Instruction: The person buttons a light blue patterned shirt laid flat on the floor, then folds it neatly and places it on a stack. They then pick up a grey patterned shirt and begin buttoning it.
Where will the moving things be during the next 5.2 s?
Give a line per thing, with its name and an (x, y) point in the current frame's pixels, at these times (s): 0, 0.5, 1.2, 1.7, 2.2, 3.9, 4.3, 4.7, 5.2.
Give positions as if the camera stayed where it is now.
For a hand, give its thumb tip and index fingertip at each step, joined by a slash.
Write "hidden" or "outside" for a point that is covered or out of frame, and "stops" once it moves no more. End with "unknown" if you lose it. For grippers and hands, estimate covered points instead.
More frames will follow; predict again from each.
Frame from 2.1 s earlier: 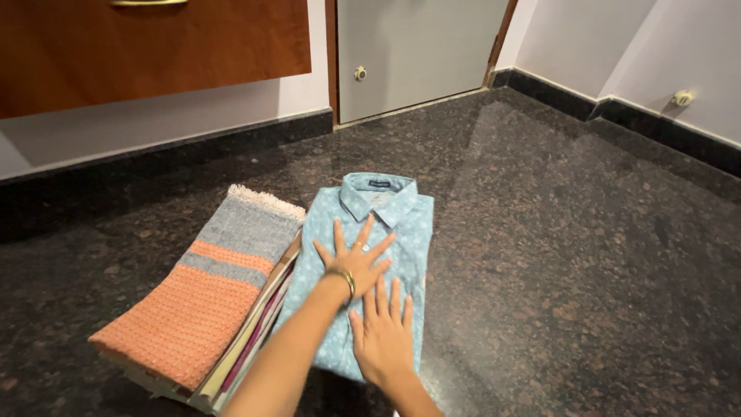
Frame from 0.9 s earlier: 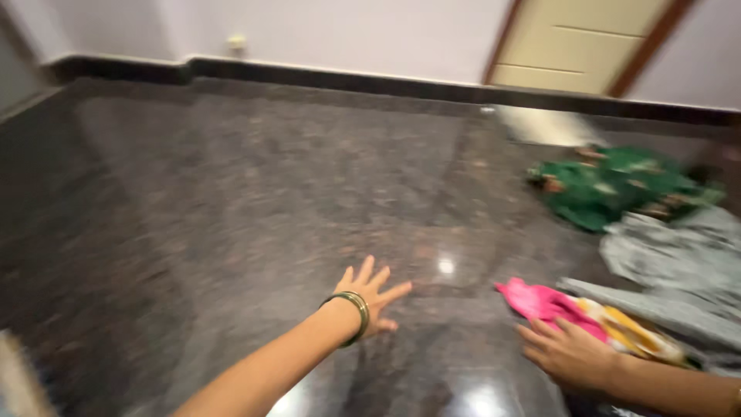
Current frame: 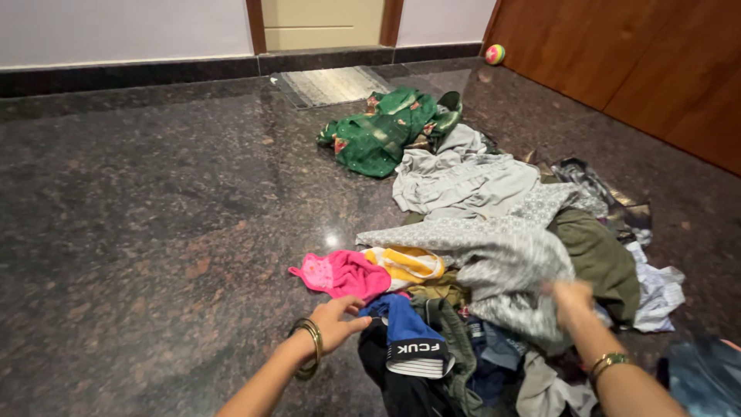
grey patterned shirt: (509, 257) (177, 227) (190, 300) (220, 294) (199, 356) outside outside outside outside
pink cloth: (345, 275) (345, 275) (365, 266) (388, 263) (360, 293) stops
yellow and white striped cloth: (408, 265) (408, 265) (408, 265) (424, 237) (419, 273) stops
blue FCUK underwear: (409, 334) (409, 334) (433, 302) (442, 280) (446, 312) stops
left hand: (367, 322)/(361, 306) (177, 260)/(218, 257) (273, 335)/(260, 294) (280, 339)/(286, 285) outside/(188, 383) outside outside outside outside
right hand: (547, 281)/(565, 264) (242, 333)/(225, 292) (395, 303)/(383, 279) (410, 288)/(414, 288) (233, 306)/(227, 313) (19, 117)/outside (280, 408)/(270, 386) (183, 89)/(177, 83) outside

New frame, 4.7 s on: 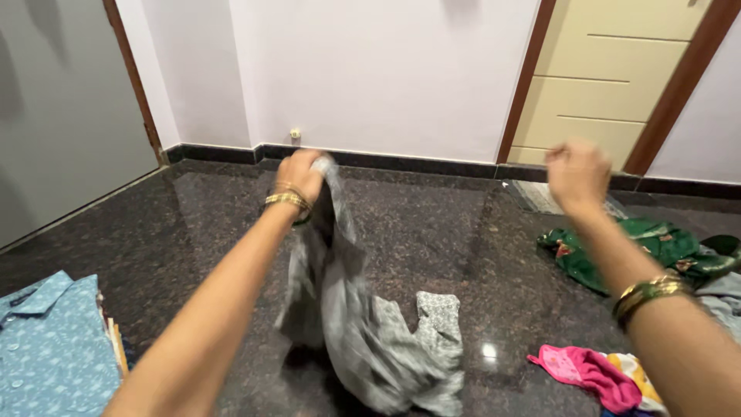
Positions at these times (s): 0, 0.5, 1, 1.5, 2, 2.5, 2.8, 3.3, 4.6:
grey patterned shirt: (353, 313) (383, 295) (374, 272) (403, 199) (397, 315) (402, 269) (375, 339) (380, 369) (373, 365)
left hand: (319, 174)/(324, 161) (414, 164)/(401, 163) (364, 216)/(366, 218) (328, 86)/(335, 71) (321, 390)/(333, 367) (327, 321)/(336, 304) outside outside outside
right hand: (541, 178)/(534, 174) (406, 224)/(426, 214) (450, 306)/(448, 302) (536, 135)/(533, 103) (490, 375)/(478, 369) (487, 329)/(477, 318) outside outside outside

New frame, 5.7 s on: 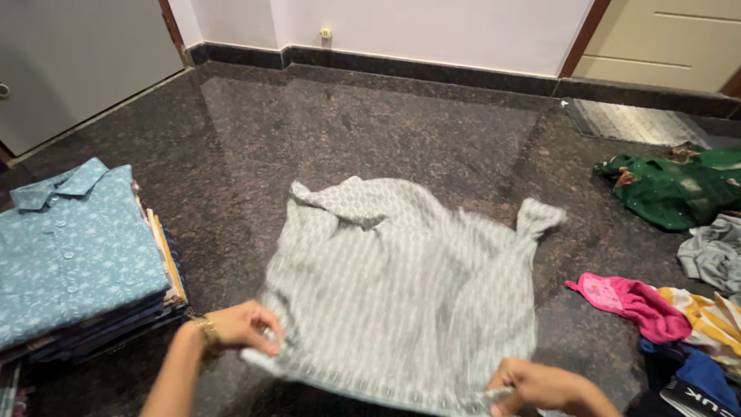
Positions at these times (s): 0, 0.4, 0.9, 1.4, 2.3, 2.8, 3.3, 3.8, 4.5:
grey patterned shirt: (405, 295) (387, 321) (390, 319) (386, 315) (393, 317) (384, 320) (388, 324) stops
left hand: (271, 347)/(277, 338) (333, 283)/(325, 273) (391, 355)/(389, 352) (394, 353)/(391, 356) (396, 356)/(395, 355) (389, 347)/(386, 354) (398, 354)/(392, 360) (396, 355)/(394, 360) (389, 353)/(392, 359)
right hand: (498, 399)/(491, 386) (477, 319)/(484, 321) (405, 356)/(407, 362) (418, 362)/(410, 361) (406, 356)/(429, 328) (402, 368)/(404, 359) stops

